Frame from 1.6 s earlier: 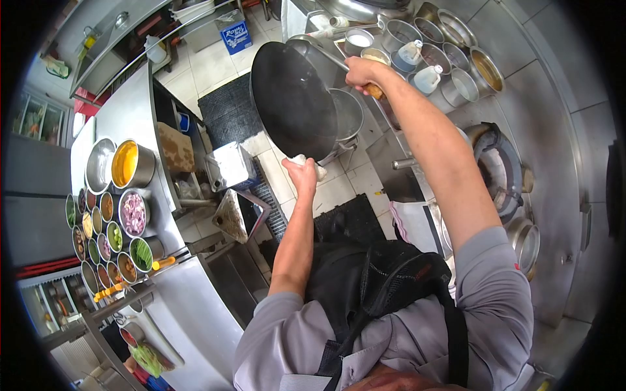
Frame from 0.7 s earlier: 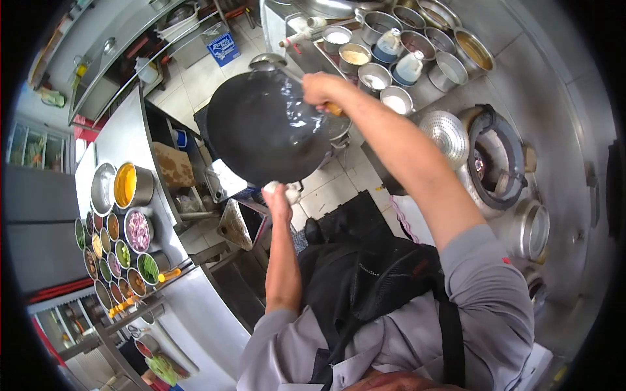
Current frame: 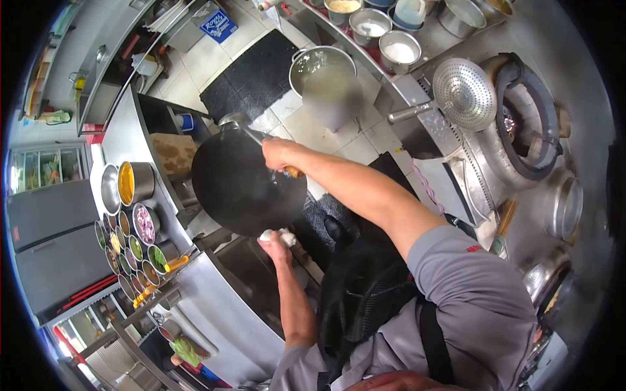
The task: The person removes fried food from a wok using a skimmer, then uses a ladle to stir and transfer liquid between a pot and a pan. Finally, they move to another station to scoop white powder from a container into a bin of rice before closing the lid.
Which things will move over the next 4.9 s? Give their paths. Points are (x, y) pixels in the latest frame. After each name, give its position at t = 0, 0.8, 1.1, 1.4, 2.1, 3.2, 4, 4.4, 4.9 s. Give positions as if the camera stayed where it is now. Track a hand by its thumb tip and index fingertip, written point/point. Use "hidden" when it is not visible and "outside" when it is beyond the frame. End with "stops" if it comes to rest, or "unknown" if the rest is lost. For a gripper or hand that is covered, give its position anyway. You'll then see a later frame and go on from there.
black wok: (246, 183) (241, 146) (229, 150) (212, 171) (485, 118) (529, 110) stops
metal ladle with wooden handle: (256, 138) (275, 111) (270, 119) (260, 132) (563, 228) (529, 226) hidden hidden hidden
white cloth: (280, 237) (261, 206) (251, 217) (257, 243) (423, 213) (475, 147) (454, 136) stops
left hand: (278, 231)/(269, 229) (270, 207)/(247, 204) (259, 223)/(233, 217) (254, 248)/(243, 242) (450, 228)/(451, 220) (505, 151)/(479, 136) (462, 156)/(448, 133) (402, 236)/(388, 232) (344, 264)/(342, 262)
right hand: (274, 162)/(274, 156) (287, 140)/(284, 122) (285, 160)/(285, 145) (293, 197)/(282, 150) (525, 274)/(540, 268) (511, 253)/(522, 247) (499, 184)/(501, 163) (479, 189)/(471, 171) (359, 254)/(343, 242)

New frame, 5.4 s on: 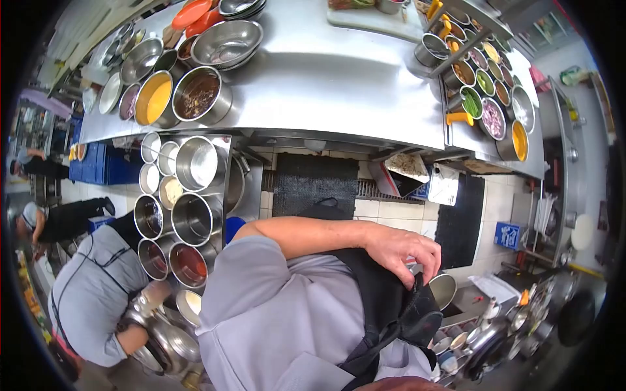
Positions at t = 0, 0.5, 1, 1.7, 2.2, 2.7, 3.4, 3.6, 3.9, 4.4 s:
small steel pot: hidden hidden hidden (572, 220) (572, 220) (572, 220) (572, 220) (572, 220) (572, 220) (582, 187)
left hand: (407, 287)/(420, 285) (363, 357)/(380, 338) (356, 202)/(355, 202) (402, 191)/(401, 188) (371, 192)/(367, 192) (534, 237)/(530, 241) (561, 217)/(561, 213) (568, 195)/(568, 191) (572, 172)/(571, 167) (558, 139)/(556, 135)
right hand: (420, 298)/(413, 292) (464, 263)/(426, 255) (425, 262)/(424, 261) (399, 280)/(397, 281) (438, 255)/(436, 254) (501, 265)/(496, 264) (543, 234)/(541, 235) (557, 231)/(554, 231) (577, 223)/(573, 225) (580, 191)/(579, 190)

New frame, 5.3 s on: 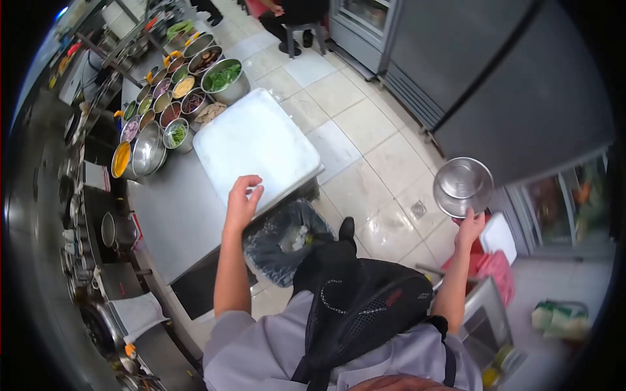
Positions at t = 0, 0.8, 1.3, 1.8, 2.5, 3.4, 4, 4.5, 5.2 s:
small steel pot: (463, 187) (324, 48) (260, 6) outside outside outside outside outside outside
left hand: (261, 188)/(259, 181) (319, 55)/(312, 51) (251, 9)/(249, 6) (209, 1)/outside outside outside outside outside outside
right hand: (471, 207)/(470, 208) (323, 43)/(319, 43) outside/(284, 1) outside outside outside outside outside outside

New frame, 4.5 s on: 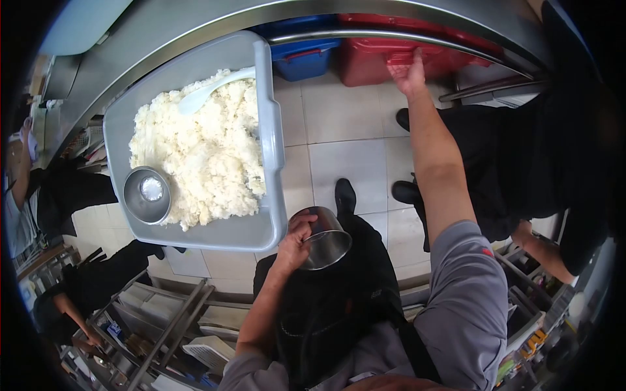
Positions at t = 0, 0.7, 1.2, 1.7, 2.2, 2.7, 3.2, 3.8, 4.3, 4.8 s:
small steel pot: (321, 239) (309, 260) (289, 271) (252, 282) (246, 299) (241, 316) (229, 322) (235, 337) (330, 175) (216, 153)
red plastic bin with flip lid: (386, 57) (394, 73) (384, 87) (370, 115) (357, 151) (354, 182) (353, 180) (350, 212) (353, 188) (353, 188)
metal scoop: hidden hidden hidden hidden hidden hidden hidden (339, 252) (357, 201) (364, 178)
left hand: (303, 239)/(302, 237) (293, 256)/(290, 257) (272, 265)/(270, 266) (240, 278)/(238, 279) (235, 294)/(233, 296) (225, 307)/(223, 311) (211, 313)/(208, 318) (196, 318)/(187, 323) (270, 136)/(240, 133) (168, 131)/(144, 140)
right hand: (420, 47)/(400, 48) (422, 102)/(400, 97) (401, 133)/(381, 121) (374, 179)/(353, 165) (367, 241)/(350, 226) (368, 259)/(362, 259) (389, 234)/(378, 235) (461, 199)/(455, 159) (354, 184)/(365, 190) (350, 156)/(359, 168)

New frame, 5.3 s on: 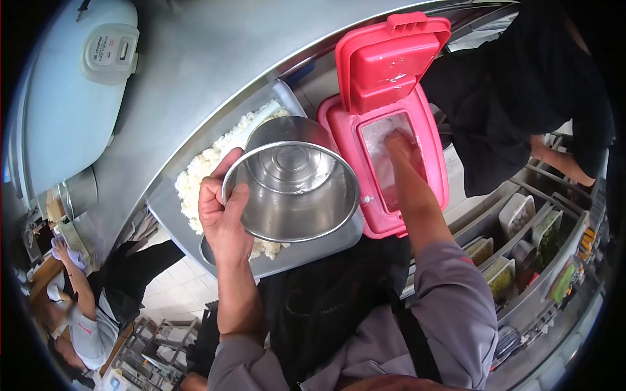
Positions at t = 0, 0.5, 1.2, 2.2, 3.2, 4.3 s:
small steel pot: (291, 182) (291, 192) (287, 193) (404, 201) (398, 195) (359, 149)
metal scoop: (393, 137) (379, 143) (392, 153) (446, 235) (398, 246) (452, 219)
left hand: (242, 186)/(229, 200) (244, 208)/(227, 211) (243, 197)/(227, 197) (379, 174)/(383, 162) (365, 176)/(363, 161) (309, 164)/(296, 140)
right hand: (390, 138)/(395, 140) (388, 155)/(391, 156) (400, 177)/(405, 177) (460, 265)/(463, 260) (432, 213)/(434, 200) (473, 225)/(475, 223)

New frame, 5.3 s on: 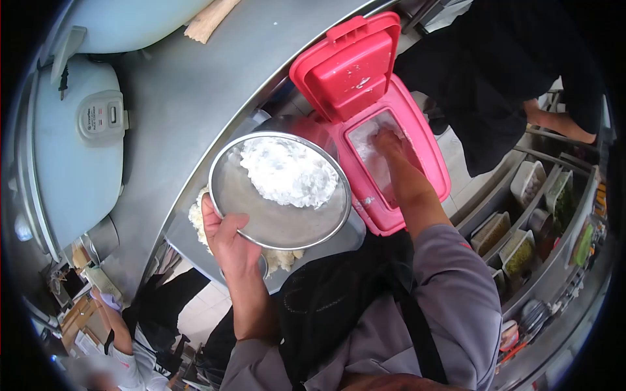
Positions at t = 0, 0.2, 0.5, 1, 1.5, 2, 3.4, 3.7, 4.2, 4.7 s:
small steel pot: (280, 186) (275, 183) (278, 185) (276, 209) (275, 217) (274, 213) (378, 189) (396, 203) (401, 199) (400, 198)
metal scoop: (372, 141) (370, 138) (365, 141) (383, 152) (379, 147) (379, 147) (450, 233) (430, 223) (403, 212) (402, 214)
left hand: (244, 218)/(227, 203) (239, 218)/(221, 185) (242, 222)/(225, 198) (240, 243)/(221, 239) (240, 250)/(220, 244) (239, 248)/(218, 244) (336, 183)/(331, 176) (363, 195)/(360, 172) (365, 193)/(363, 188) (366, 196)/(362, 187)
right hand: (371, 135)/(381, 130) (367, 136)/(374, 135) (373, 146)/(378, 144) (396, 164)/(402, 164) (393, 162)/(398, 160) (391, 162)/(395, 160) (469, 265)/(466, 266) (462, 250)/(464, 245) (434, 225)/(438, 214) (437, 221)/(446, 209)

